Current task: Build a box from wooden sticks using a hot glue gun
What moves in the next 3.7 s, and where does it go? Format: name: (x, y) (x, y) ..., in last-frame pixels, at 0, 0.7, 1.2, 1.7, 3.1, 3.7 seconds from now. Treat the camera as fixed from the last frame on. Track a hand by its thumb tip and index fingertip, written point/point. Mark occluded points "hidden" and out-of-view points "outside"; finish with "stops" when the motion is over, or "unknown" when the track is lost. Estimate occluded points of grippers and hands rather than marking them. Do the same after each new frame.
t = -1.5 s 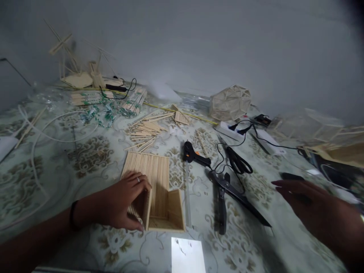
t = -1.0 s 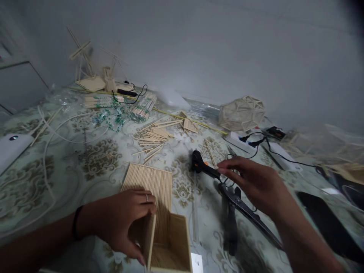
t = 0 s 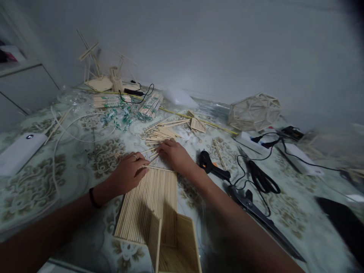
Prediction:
short wooden stick: hidden (188, 166) (173, 187) (172, 199) (170, 201) (164, 210)
short wooden stick: (152, 160) (158, 170) (165, 180) (156, 181) (161, 182) (156, 180)
left hand: (146, 168)/(150, 165) (160, 160)/(155, 159) (163, 185)/(162, 188) (155, 185)/(159, 186) (161, 199)/(161, 201) (150, 201)/(142, 213)
right hand: (157, 155)/(157, 151) (183, 167)/(186, 173) (168, 189)/(169, 197) (170, 198)/(175, 202) (184, 202)/(182, 205) (182, 206)/(178, 208)

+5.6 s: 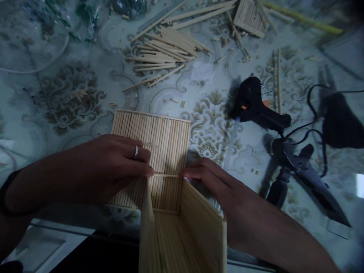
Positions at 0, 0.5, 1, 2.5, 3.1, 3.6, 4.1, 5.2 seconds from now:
short wooden stick: (167, 175) (167, 175) (167, 175) (166, 175) (165, 173) (165, 173) (153, 160) (133, 185)
short wooden stick: (146, 143) (140, 142) (139, 140) (138, 139) stops
left hand: (142, 172)/(149, 182) (142, 171)/(149, 181) (143, 171)/(144, 182) (148, 168)/(140, 181) (146, 162)/(145, 173) (142, 161)/(141, 174) (128, 153)/(130, 163) (135, 177)/(144, 186)
right hand: (195, 208)/(181, 182) (188, 218)/(182, 182) (195, 219)/(177, 186) (194, 219)/(177, 188) (189, 212)/(180, 190) (202, 195)/(189, 176) (253, 142)/(238, 146) (208, 169)/(200, 171)

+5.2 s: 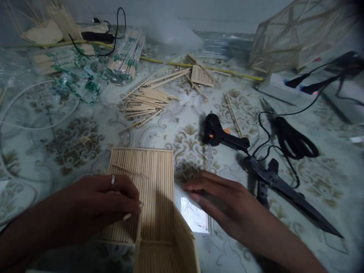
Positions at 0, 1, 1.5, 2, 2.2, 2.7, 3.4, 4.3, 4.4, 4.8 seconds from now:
short wooden stick: (129, 216) (135, 230) (137, 232) (137, 232) (138, 231) (138, 231) (137, 229) stops
left hand: (130, 208)/(137, 216) (137, 220)/(151, 223) (139, 221)/(137, 220) (142, 221)/(142, 222) (139, 223)/(150, 224) (141, 217)/(155, 231) (144, 212)/(151, 230) (142, 213)/(148, 225) (144, 212)/(145, 225) (146, 213)/(144, 226)
right hand: (191, 193)/(185, 196) (190, 192)/(182, 195) (190, 190)/(184, 196) (190, 189)/(184, 195) (190, 189)/(182, 193) (190, 188)/(183, 196) (189, 187)/(183, 194) (189, 187)/(182, 193) (189, 187)/(183, 194) (187, 197)/(173, 193)

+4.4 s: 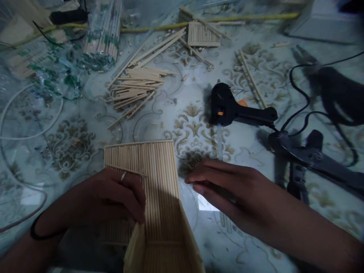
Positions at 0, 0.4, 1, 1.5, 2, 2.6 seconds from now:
partly built wooden stick box: (155, 214) (155, 214) (148, 222) (140, 202) (123, 233) (123, 233)
short wooden stick: (134, 234) (133, 236) (124, 171) (99, 160) (121, 156) (125, 151)
short wooden stick: (126, 171) (126, 171) (126, 171) (126, 171) (134, 173) hidden
left hand: (140, 219)/(143, 232) (140, 221)/(143, 233) (122, 180)/(124, 186) (100, 156)/(106, 168) (117, 161)/(124, 171) (117, 147)/(128, 150)
right hand: (193, 182)/(186, 191) (191, 194)/(174, 192) (156, 155)/(162, 157) (197, 161)/(203, 171) (141, 182)/(138, 186) (191, 103)/(171, 105)

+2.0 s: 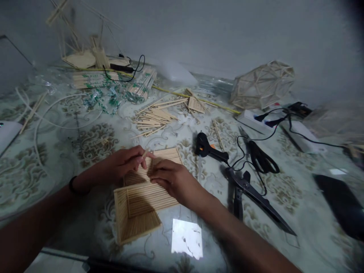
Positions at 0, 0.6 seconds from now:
left hand: (143, 157)/(141, 167) (144, 149)/(145, 154)
right hand: (151, 177)/(146, 181) (191, 137)/(180, 135)

